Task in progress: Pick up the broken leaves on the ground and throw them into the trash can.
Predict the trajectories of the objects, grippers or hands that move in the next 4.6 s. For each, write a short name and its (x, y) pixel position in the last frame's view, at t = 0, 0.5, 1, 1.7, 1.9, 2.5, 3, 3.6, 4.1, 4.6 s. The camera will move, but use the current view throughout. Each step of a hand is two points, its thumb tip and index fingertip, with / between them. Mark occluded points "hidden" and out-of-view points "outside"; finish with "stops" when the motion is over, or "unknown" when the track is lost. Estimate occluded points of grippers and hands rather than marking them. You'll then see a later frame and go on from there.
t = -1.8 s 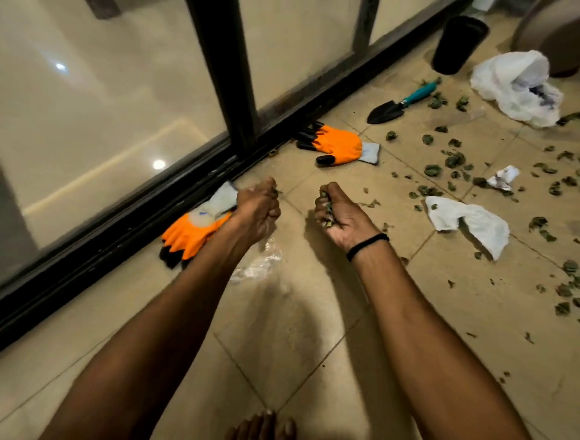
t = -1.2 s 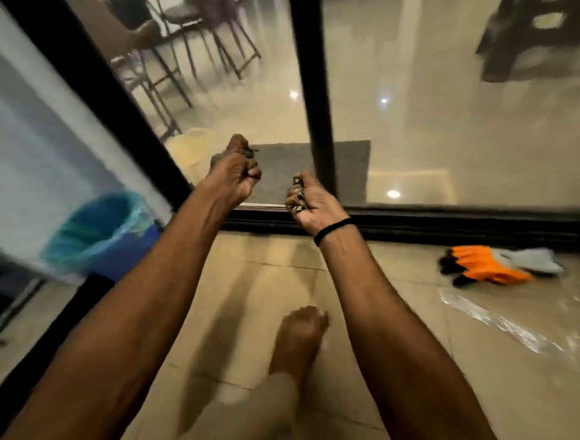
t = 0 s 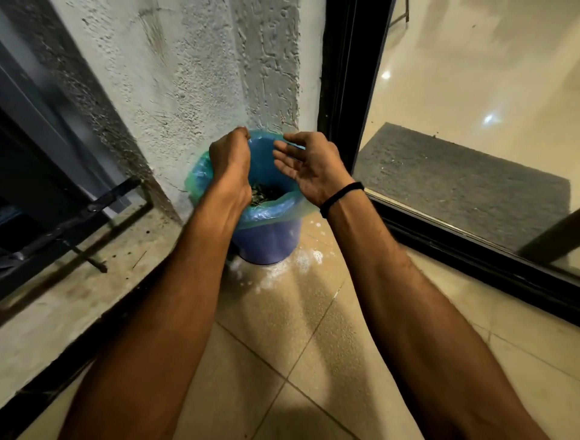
left hand: (249, 135)/(254, 139) (491, 152)/(477, 151) outside unknown
right hand: (288, 141)/(282, 141) (518, 203)/(504, 197) outside unknown

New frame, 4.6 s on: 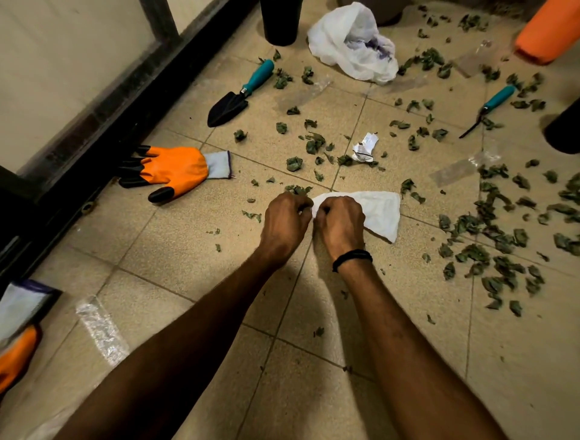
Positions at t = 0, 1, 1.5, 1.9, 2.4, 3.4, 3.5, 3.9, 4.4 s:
clump of broken green leaves: (297, 190) (285, 195) (278, 199) (256, 181) (262, 236) (264, 259) (264, 261) (264, 272) hidden
pinch of tiny leaf bits and stems: (252, 216) (252, 216) (252, 216) (244, 235) (232, 262) (231, 265) (232, 263) (229, 274) (235, 277)
left hand: (305, 206)/(310, 203) (267, 199)/(274, 189) (255, 235)/(234, 212) (255, 239)/(255, 235) (233, 268)/(236, 257) (229, 233)/(254, 196) (218, 257)/(236, 217) (205, 301)/(220, 276) (228, 284)/(235, 268)
right hand: (324, 212)/(319, 215) (292, 191)/(289, 189) (275, 205)/(276, 201) (248, 189)/(257, 178) (259, 239)/(256, 237) (268, 269)/(265, 253) (273, 263)/(267, 260) (278, 274)/(260, 250) (250, 280)/(249, 282)

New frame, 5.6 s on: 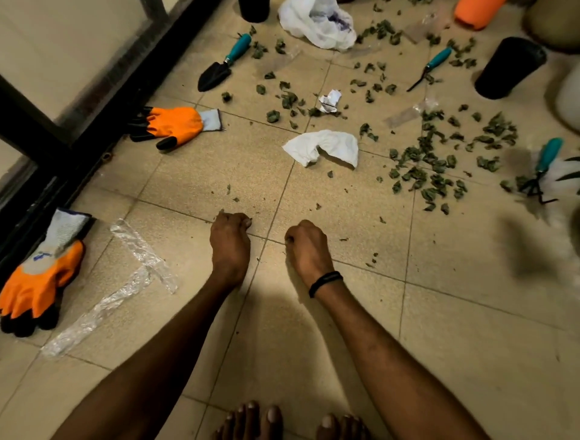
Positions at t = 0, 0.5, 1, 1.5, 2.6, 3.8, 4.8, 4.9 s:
pinch of tiny leaf bits and stems: (246, 222) (324, 251) (325, 254) hidden hidden hidden hidden hidden
left hand: (242, 223)/(246, 223) (321, 248)/(323, 249) (321, 262)/(320, 254) (298, 231)/(301, 238) outside unknown
right hand: (296, 240)/(291, 244) (386, 262)/(378, 259) (346, 242)/(340, 245) (343, 215)/(341, 211) outside unknown

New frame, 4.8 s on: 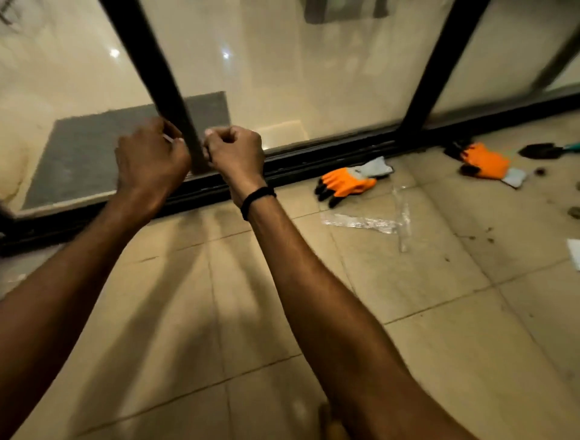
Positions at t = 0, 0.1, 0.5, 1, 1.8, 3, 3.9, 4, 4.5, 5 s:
left hand: (178, 140)/(180, 136) (242, 128)/(241, 126) (422, 141)/(419, 137) (464, 221)/(469, 213) (469, 216)/(473, 217) (456, 212)/(460, 215) (455, 236)/(469, 235) (458, 235)/(470, 235) (444, 237)/(446, 244) (444, 260)/(444, 261)
right hand: (209, 136)/(204, 143) (272, 134)/(266, 141) (452, 154)/(441, 159) (500, 243)/(496, 241) (493, 231)/(491, 227) (533, 268)/(526, 262) (520, 272)/(509, 266) (536, 278)/(529, 274) outside (498, 274)/(499, 279)

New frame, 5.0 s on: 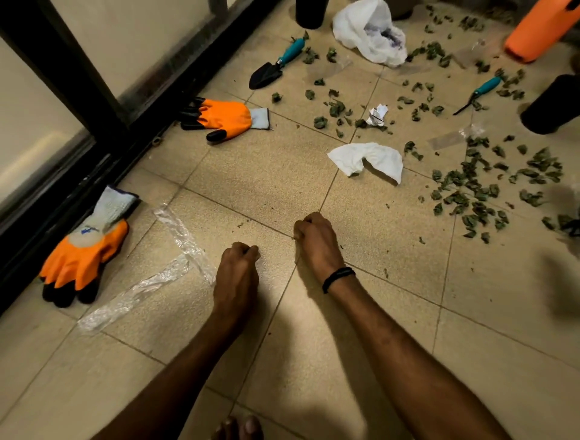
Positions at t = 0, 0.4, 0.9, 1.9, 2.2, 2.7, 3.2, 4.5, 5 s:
left hand: (250, 259)/(252, 257) (243, 264)/(251, 255) (233, 232)/(241, 227) (250, 258)/(256, 249) (241, 263)/(252, 251) (233, 229)/(237, 236) (292, 245)/(297, 249) (287, 249)/(299, 242) (291, 217)/(293, 221)
right hand: (296, 237)/(301, 239) (297, 240)/(288, 247) (305, 241)/(297, 241) (301, 256)/(300, 256) (301, 249)/(296, 256) (325, 242)/(327, 235) (384, 265)/(382, 263) (341, 245)/(336, 244) (423, 251)/(423, 245)

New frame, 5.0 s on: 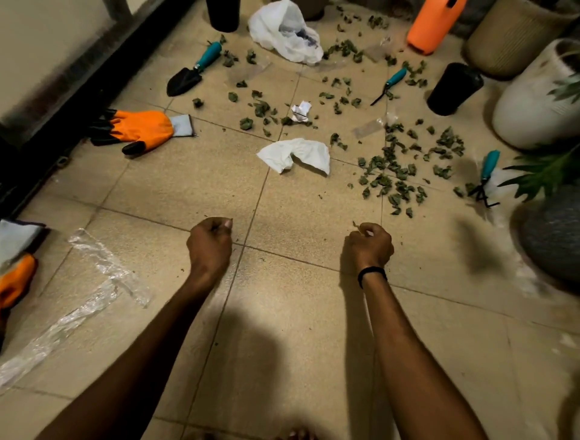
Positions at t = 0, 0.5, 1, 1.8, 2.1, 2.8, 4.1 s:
left hand: (226, 221)/(229, 225) (235, 221)/(237, 227) (233, 221)/(238, 225) (21, 275)/(36, 285) unknown
right hand: (357, 234)/(357, 228) (353, 227)/(347, 229) (324, 197)/(322, 196) (104, 259)/(110, 255) outside unknown

